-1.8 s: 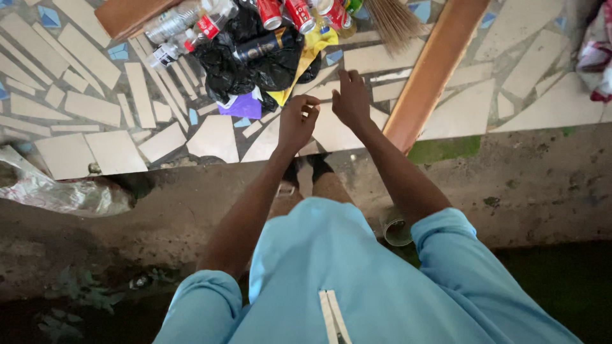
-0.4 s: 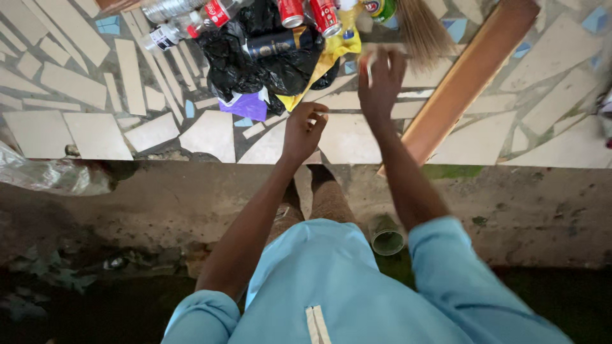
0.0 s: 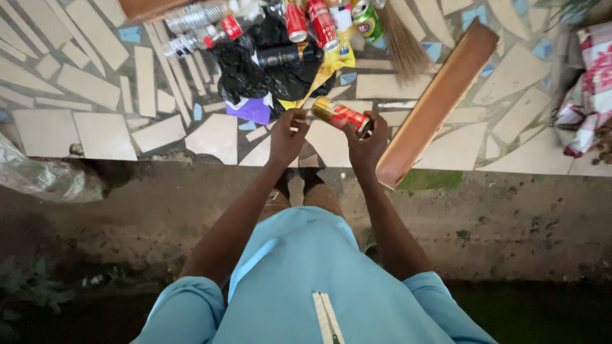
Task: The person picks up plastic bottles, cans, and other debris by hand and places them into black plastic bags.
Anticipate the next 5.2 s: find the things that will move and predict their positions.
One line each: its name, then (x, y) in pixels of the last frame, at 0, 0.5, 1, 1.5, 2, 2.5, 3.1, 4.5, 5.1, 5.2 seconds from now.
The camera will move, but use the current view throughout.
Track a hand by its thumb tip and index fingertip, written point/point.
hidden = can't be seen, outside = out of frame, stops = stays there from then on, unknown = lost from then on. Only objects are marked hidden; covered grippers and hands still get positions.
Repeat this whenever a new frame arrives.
red and gold drink can: (341, 116) (296, 155) (236, 181) (239, 244) (225, 282) (179, 332) outside outside outside outside
left hand: (306, 124)/(304, 113) (264, 153)/(257, 126) (200, 185)/(199, 170) (213, 267)/(208, 249) (214, 307)/(202, 292) outside outside outside outside outside
right hand: (345, 124)/(366, 113) (309, 161)/(321, 146) (266, 187)/(269, 158) (261, 234)/(249, 212) (236, 273)/(221, 255) (180, 320)/(168, 308) outside outside outside outside

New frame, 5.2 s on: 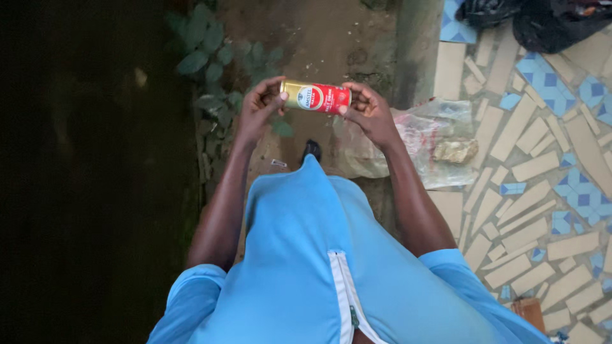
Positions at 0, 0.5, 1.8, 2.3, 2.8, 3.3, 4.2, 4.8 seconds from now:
red and gold drink can: (316, 97) (366, 7) outside outside outside outside (578, 3) (556, 19)
left hand: (284, 98)/(283, 81) outside outside outside outside outside outside outside
right hand: (342, 112)/(344, 86) (390, 14)/outside outside outside outside (566, 4)/(551, 28) (591, 12)/(594, 12) (595, 9)/(598, 10)

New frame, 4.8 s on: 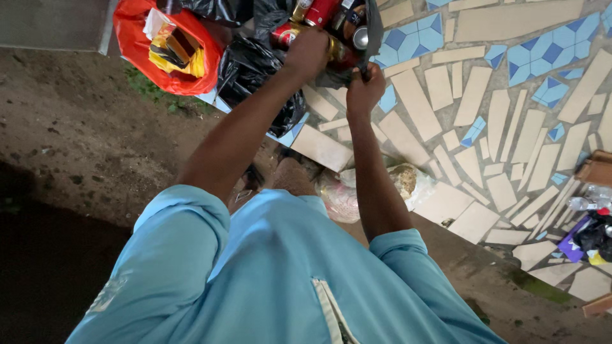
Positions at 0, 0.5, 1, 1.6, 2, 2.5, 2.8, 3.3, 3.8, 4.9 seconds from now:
red and gold drink can: (338, 52) (339, 56) (319, 66) (319, 66) (319, 66) (319, 66) (319, 66) (319, 66) hidden hidden
left hand: (322, 51)/(323, 44) (325, 63)/(316, 37) (307, 81)/(308, 70) (296, 125)/(293, 118) (277, 144)/(275, 135) (226, 190)/(224, 180) (226, 217)/(226, 208) (303, 284)/(306, 276) outside outside
right hand: (356, 68)/(358, 67) (355, 75)/(360, 73) (341, 80)/(348, 79) (319, 113)/(324, 120) (302, 136)/(304, 140) (253, 201)/(255, 201) (249, 237)/(250, 236) (301, 314)/(301, 311) outside outside

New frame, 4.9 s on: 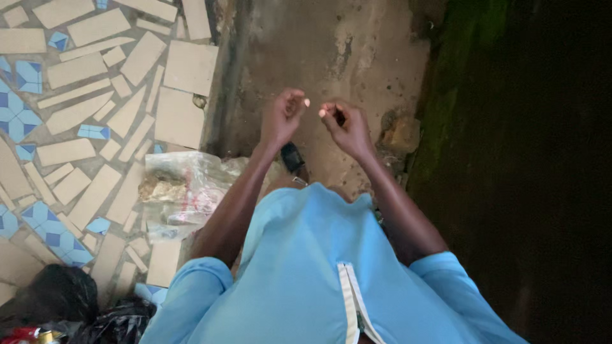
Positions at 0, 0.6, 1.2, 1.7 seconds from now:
left hand: (305, 103)/(303, 97) (272, 1)/outside outside outside
right hand: (323, 113)/(326, 113) outside outside outside

